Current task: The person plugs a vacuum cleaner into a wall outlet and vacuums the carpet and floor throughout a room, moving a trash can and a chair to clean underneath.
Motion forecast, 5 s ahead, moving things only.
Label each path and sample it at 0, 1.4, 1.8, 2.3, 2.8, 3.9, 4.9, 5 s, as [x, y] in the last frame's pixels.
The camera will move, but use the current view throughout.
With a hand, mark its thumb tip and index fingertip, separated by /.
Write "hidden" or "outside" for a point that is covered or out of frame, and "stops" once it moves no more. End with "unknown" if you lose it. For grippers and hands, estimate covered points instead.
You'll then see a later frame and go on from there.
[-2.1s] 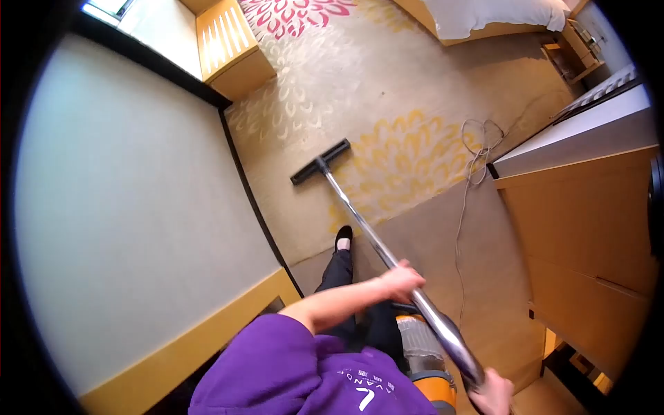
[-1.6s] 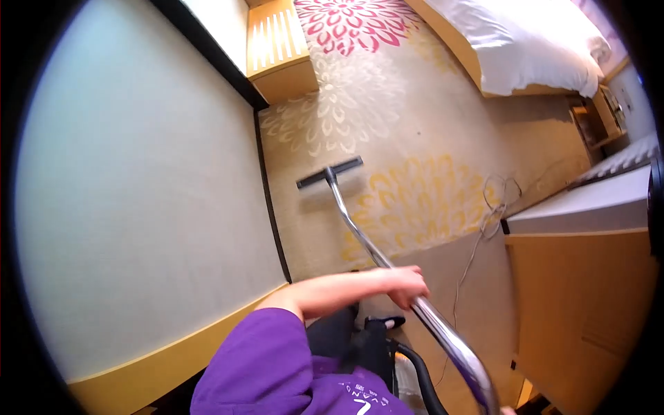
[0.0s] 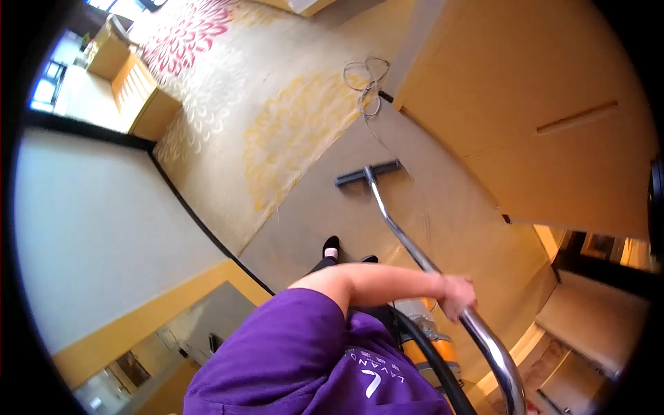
chrome vacuum wand with black floor head and hose: [431, 270] [379, 283] [373, 279] [376, 348] [400, 389] [507, 383] [517, 392] [516, 392]
orange and grey vacuum canister: [425, 342] [419, 336] [441, 291] [455, 256] [452, 256] [457, 246] [476, 319] [468, 318]
left hand: [451, 322]/[459, 311] [376, 323]/[381, 313] [384, 317]/[385, 304] [398, 351]/[388, 348] [433, 379]/[423, 384] [520, 361]/[515, 366] [516, 376]/[514, 381] [517, 376]/[515, 380]
right hand: outside/[523, 410] [442, 374]/[444, 376] [476, 319]/[489, 310] [490, 257]/[499, 239] [490, 247]/[497, 229] [498, 241]/[496, 219] [498, 347]/[488, 342] [497, 342]/[489, 333]

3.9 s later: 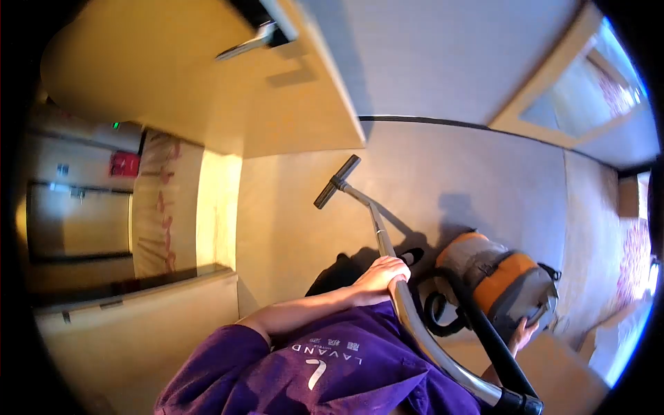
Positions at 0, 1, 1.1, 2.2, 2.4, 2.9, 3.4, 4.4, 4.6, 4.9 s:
chrome vacuum wand with black floor head and hose: [387, 252] [215, 249] [213, 247] [140, 213] [136, 220] [118, 228] [129, 167] [152, 191] stops
orange and grey vacuum canister: [498, 285] [406, 265] [408, 258] [392, 234] [392, 234] [392, 234] [392, 234] [392, 234] [392, 234] [384, 236]
left hand: [408, 294]/[403, 282] [251, 266]/[248, 260] [245, 268]/[244, 261] [161, 221]/[154, 207] [156, 224]/[149, 216] [157, 228]/[153, 222] [150, 141]/[150, 140] [221, 140]/[218, 120] [289, 205]/[297, 179] [381, 248]/[395, 228]
right hand: [525, 317]/[537, 321] [373, 271]/[394, 262] [384, 274]/[402, 270] [166, 223]/[169, 214] [158, 228]/[160, 219] [131, 232]/[127, 221] [226, 330]/[229, 329] [260, 349]/[264, 345] [288, 368]/[293, 366] [297, 383]/[301, 380]

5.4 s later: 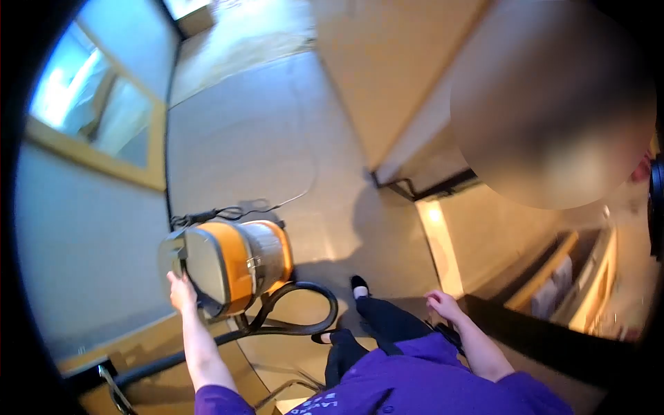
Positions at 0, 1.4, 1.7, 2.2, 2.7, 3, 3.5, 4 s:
chrome vacuum wand with black floor head and hose: [280, 390] outside outside outside outside [420, 384] [468, 341] [500, 303]
orange and grey vacuum canister: [223, 265] [224, 285] stops
left hand: [183, 272]/[174, 275] outside outside outside outside [417, 391]/[424, 396] unknown
right hand: [428, 299]/[425, 298] [371, 328]/[366, 324] [300, 331]/[289, 328] [243, 409]/outside unknown

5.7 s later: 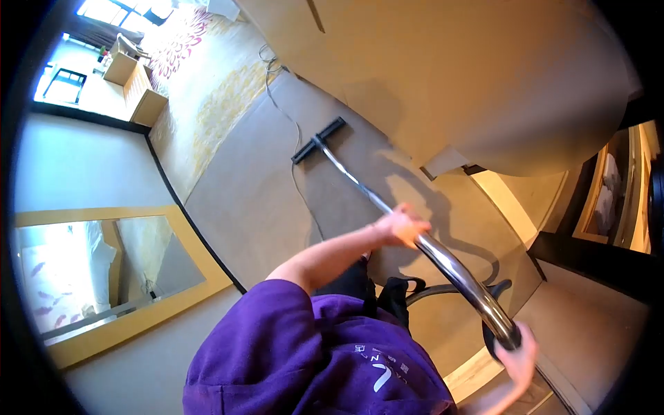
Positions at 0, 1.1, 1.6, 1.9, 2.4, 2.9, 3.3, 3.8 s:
chrome vacuum wand with black floor head and hose: [405, 224] [442, 385] outside outside outside outside hidden hidden
left hand: [413, 246]/[420, 235] [424, 413]/[433, 408] outside outside outside [315, 365]/[308, 369] [294, 328]/[300, 328] [144, 238]/[145, 237]
right hand: [499, 344]/[513, 327] outside outside outside [363, 264]/[365, 259] [268, 214]/[271, 214] [232, 247]/[233, 247] [254, 164]/[258, 163]

